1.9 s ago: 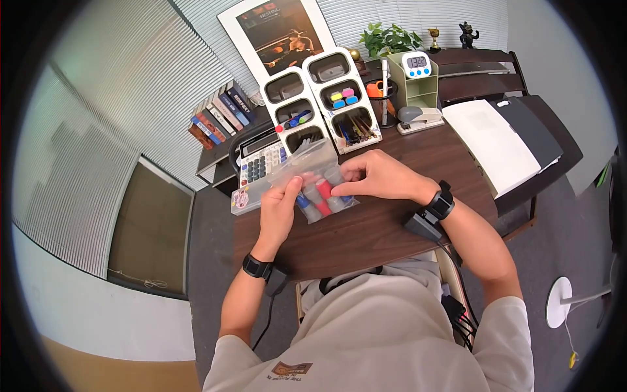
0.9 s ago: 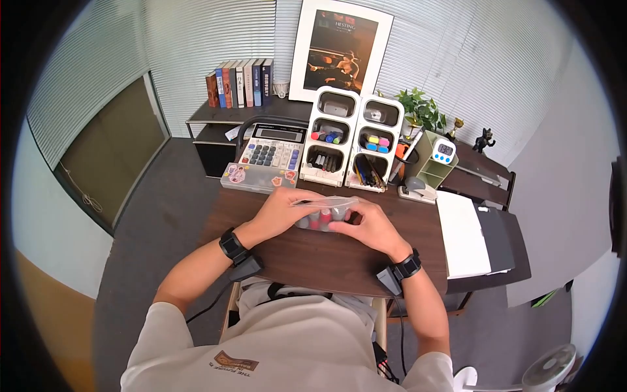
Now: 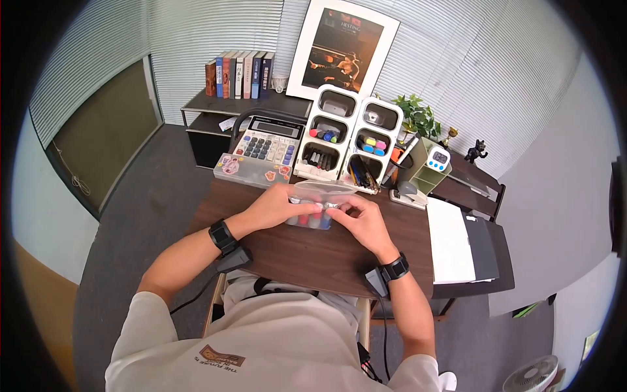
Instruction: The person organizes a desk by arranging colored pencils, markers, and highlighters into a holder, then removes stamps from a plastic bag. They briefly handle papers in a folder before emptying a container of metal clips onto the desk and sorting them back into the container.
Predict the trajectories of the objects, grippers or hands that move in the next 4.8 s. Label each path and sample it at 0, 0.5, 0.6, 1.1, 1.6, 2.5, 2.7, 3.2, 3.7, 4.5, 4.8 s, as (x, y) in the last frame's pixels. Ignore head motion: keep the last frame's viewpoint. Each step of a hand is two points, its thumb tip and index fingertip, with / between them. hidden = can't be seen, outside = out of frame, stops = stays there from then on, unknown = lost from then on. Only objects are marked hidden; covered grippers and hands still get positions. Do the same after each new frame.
clear plastic bag of red and blue stamps: (315, 206) (316, 206) (315, 206) (319, 209) (319, 209) (318, 213) (319, 212) (320, 209) (319, 210) (320, 219) (321, 224)
left hand: (317, 212)/(318, 205) (314, 205)/(317, 204) (313, 204)/(317, 201) (310, 201)/(311, 200) (311, 201)/(312, 200) (311, 206)/(312, 203) (311, 205)/(313, 202) (306, 188)/(312, 190) (301, 182)/(307, 181) (309, 201)/(312, 198) (314, 212)/(318, 207)
right hand: (330, 212)/(332, 202) (328, 212)/(331, 205) (328, 213)/(330, 203) (334, 205)/(332, 200) (334, 208)/(331, 203) (331, 213)/(328, 206) (332, 210)/(329, 206) (343, 198)/(340, 199) (349, 196)/(346, 192) (341, 209)/(340, 202) (332, 218)/(332, 208)

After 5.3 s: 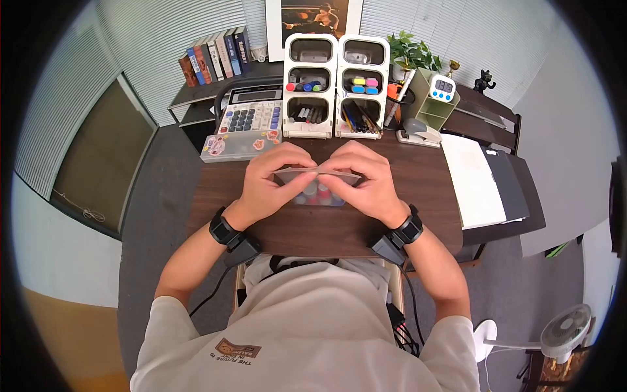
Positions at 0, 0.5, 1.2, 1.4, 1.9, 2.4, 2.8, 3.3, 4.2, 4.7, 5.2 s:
clear plastic bag of red and blue stamps: (318, 187) (317, 186) (320, 175) (319, 174) (320, 176) (321, 177) (315, 173) (320, 156) (322, 155) (457, 121) (442, 115)
left hand: (310, 178)/(310, 168) (309, 175)/(309, 169) (295, 154)/(303, 149) (308, 174)/(313, 165) (308, 172)/(311, 170) (310, 181)/(317, 167) (301, 163)/(307, 158) (298, 147)/(310, 148) (299, 155)/(310, 145) (298, 153)/(311, 156) (300, 157)/(311, 164)
right hand: (323, 180)/(322, 169) (325, 176)/(325, 167) (338, 159)/(337, 147) (329, 179)/(326, 165) (330, 172)/(327, 170) (331, 169)/(329, 164) (329, 171)/(326, 148) (327, 173)/(325, 147) (333, 161)/(333, 142) (464, 134)/(467, 115) (449, 121)/(449, 106)

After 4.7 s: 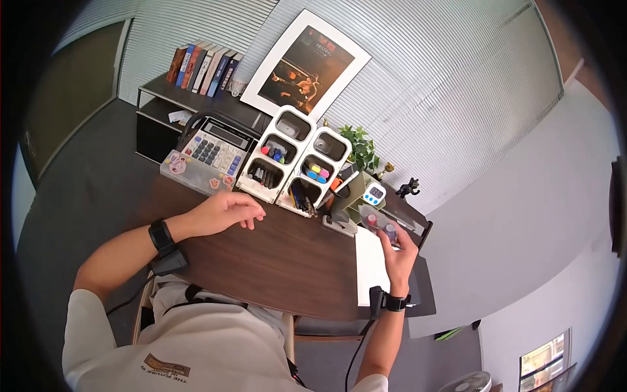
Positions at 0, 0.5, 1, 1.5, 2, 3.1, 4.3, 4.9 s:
clear plastic bag of red and blue stamps: (378, 222) (367, 214) (361, 210) stops
left hand: (254, 210)/(261, 215) (255, 213)/(259, 222) (256, 215)/(260, 224) (257, 216)/(260, 225) (258, 220)/(258, 230) (254, 239)/(253, 242) stops
right hand: (381, 234)/(388, 221) (371, 221)/(377, 210) (365, 218)/(369, 207) (367, 217)/(371, 209) (392, 271)/(395, 269) (386, 293)/(384, 301) (385, 294)/(382, 303) (383, 301)/(380, 308)

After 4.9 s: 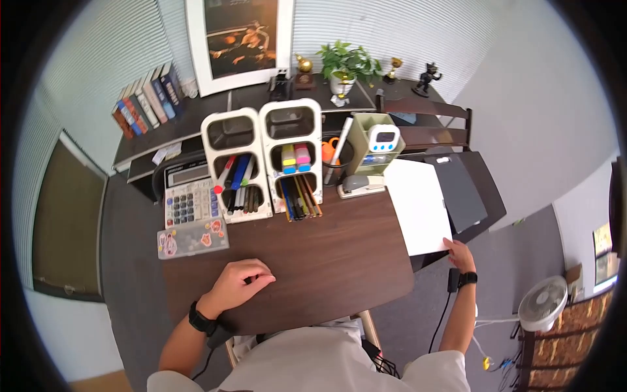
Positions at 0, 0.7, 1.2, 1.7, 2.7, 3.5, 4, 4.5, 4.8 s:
white box folder marked PX: (418, 207) (422, 218) (467, 233) (383, 312) (296, 330) (295, 327) (278, 324) (246, 318) (250, 336)
left hand: (271, 279)/(269, 277) (273, 281)/(270, 280) (272, 278)/(271, 277) (263, 340)/(272, 309) (275, 378)/(251, 352) outside/(274, 385) outside/(225, 388) outside/(129, 389) (162, 374)/(157, 364)
right hand: (444, 238)/(444, 244) (460, 256)/(453, 257) (492, 273)/(484, 265) (417, 333)/(412, 297) (359, 337)/(340, 336) (357, 350)/(341, 335) (362, 342)/(348, 322) stops

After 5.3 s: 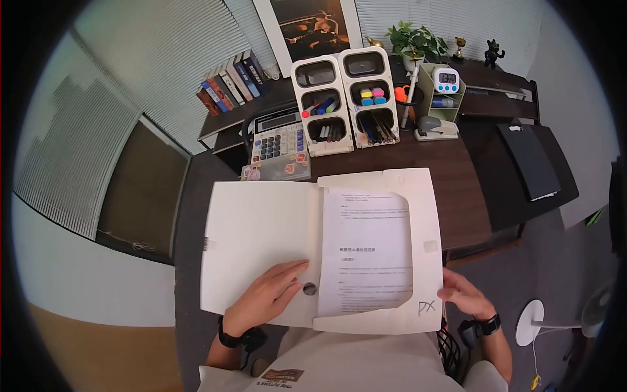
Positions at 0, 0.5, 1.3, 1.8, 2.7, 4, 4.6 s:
white box folder marked PX: (319, 253) (321, 251) (324, 252) (329, 250) (337, 248) (339, 253) (337, 254)
stack of printed papers: (364, 251) (365, 253) (366, 249) (363, 247) (308, 253) stops
left hand: (297, 285)/(308, 265) (306, 279)/(317, 255) (323, 278)/(331, 253) (324, 282)/(320, 245) (266, 281)/(261, 251) (258, 282)/(247, 250) (329, 328)/(346, 315)
right hand: (435, 293)/(423, 269) (436, 297)/(422, 272) (432, 297)/(422, 270) (440, 275)/(432, 267) (450, 268)/(442, 258) stops

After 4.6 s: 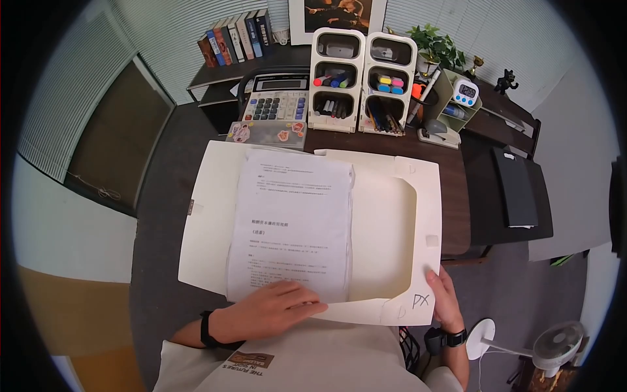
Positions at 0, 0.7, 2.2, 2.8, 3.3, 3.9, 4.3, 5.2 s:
stack of printed papers: (292, 228) (294, 233) (292, 232) (297, 234) (300, 235) (311, 236) (333, 239) (361, 238)
left hand: (301, 315)/(322, 304) (237, 259)/(228, 229) (210, 246)/(223, 226) (212, 245)/(225, 224) (218, 246)/(230, 222) (263, 265)/(270, 225) (285, 264)/(292, 225) (292, 265)/(300, 228)

